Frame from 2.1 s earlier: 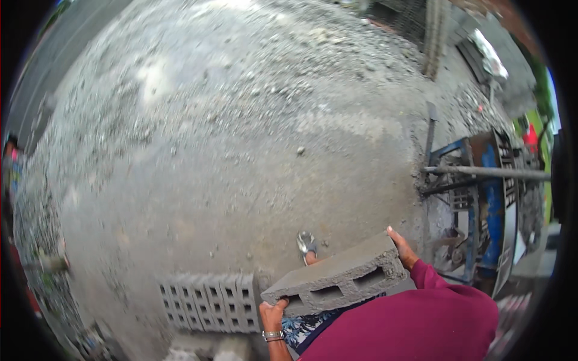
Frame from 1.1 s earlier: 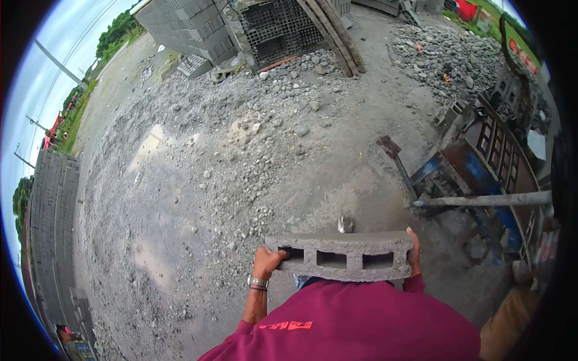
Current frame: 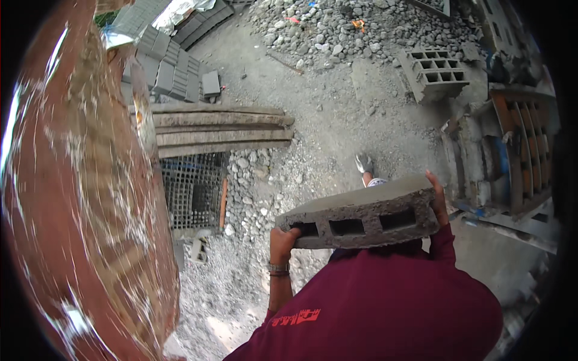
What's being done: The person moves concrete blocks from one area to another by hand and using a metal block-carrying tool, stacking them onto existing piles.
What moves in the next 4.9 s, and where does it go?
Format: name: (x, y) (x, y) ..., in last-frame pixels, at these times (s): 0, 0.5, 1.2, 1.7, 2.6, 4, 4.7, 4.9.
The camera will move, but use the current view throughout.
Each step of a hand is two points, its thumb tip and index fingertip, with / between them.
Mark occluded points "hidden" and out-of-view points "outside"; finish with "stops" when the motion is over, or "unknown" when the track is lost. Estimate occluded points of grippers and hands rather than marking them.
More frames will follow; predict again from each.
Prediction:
gray three-hole concrete block: (354, 219) (291, 84) (236, 21) (209, 18) (185, 18) (136, 57) (120, 64) (120, 65)
left hand: (298, 231)/(299, 227) (253, 101)/(254, 105) (215, 35)/(214, 37) (194, 31)/(194, 32) (178, 27)/(177, 28) (141, 53)/(142, 52) (129, 52)/(130, 52) (124, 55)/(125, 55)
right hand: (430, 172)/(419, 175) (347, 44)/(341, 52) outside/(264, 2) outside/(225, 3) (190, 7)/(190, 9) (125, 67)/(129, 67) (110, 74)/(114, 77) (112, 80)/(117, 80)

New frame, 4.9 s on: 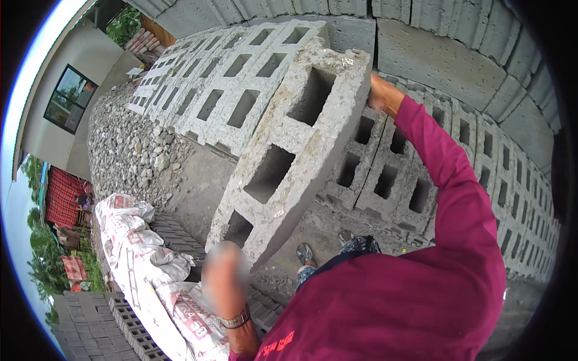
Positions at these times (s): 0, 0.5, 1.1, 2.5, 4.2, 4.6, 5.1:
gray three-hole concrete block: (284, 158) (295, 140) (298, 136) (323, 110) hidden hidden hidden
left hand: (228, 251)/(233, 262) (244, 230)/(252, 243) (306, 245)/(254, 219) unknown
right hand: (346, 63)/(333, 75) (348, 59)/(341, 66) (309, 102)/(328, 75) (325, 59)/(346, 42) (182, 139)/(186, 139) (216, 103)/(218, 106) (221, 73)/(222, 75)

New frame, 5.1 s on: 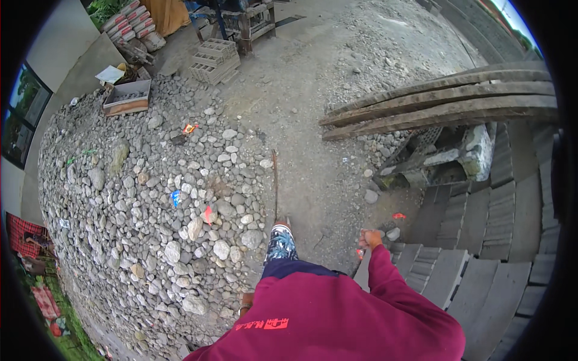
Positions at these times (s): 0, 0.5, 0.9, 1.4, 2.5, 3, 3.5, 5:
left hand: (255, 292)/(257, 295) (252, 129)/(252, 137) (266, 91)/(262, 93) (288, 61)/(288, 65) (293, 8)/(294, 10) outside outside outside
right hand: (363, 231)/(360, 231) (374, 146)/(372, 150) (361, 94)/(360, 99) (332, 22)/(332, 25) outside outside outside outside

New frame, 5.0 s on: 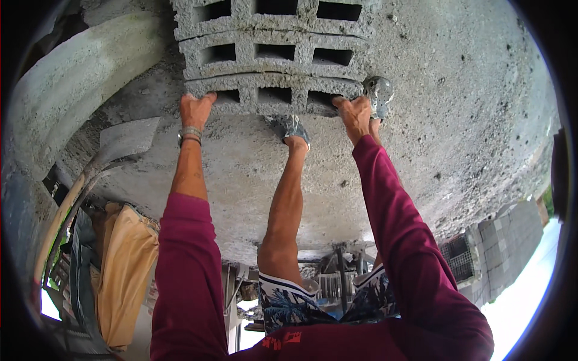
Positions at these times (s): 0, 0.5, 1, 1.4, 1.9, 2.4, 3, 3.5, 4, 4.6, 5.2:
gray three-hole concrete block: (275, 96) (312, 148) (343, 91) (332, 85) (306, 87) (412, 295) (452, 318) (453, 311) (429, 309) (410, 309) (393, 308)
left hand: (214, 93)/(206, 99) (227, 166)/(216, 181) (228, 114)/(222, 121) (217, 107)/(212, 113) (201, 115)/(191, 113) (356, 286)/(348, 282) (481, 305)/(485, 306) (478, 297)/(481, 298) (446, 301)/(449, 301) (424, 304)/(424, 301) (403, 303)/(405, 302)
right hand: (338, 102)/(350, 112) (391, 153)/(402, 165) (431, 108)/(441, 127) (464, 79)/(428, 78) (404, 40)/(379, 48) (455, 287)/(445, 281) (426, 319)/(424, 318) (421, 320)/(423, 315) (397, 317)/(400, 314) (390, 314)/(392, 312) (375, 314)/(378, 312)

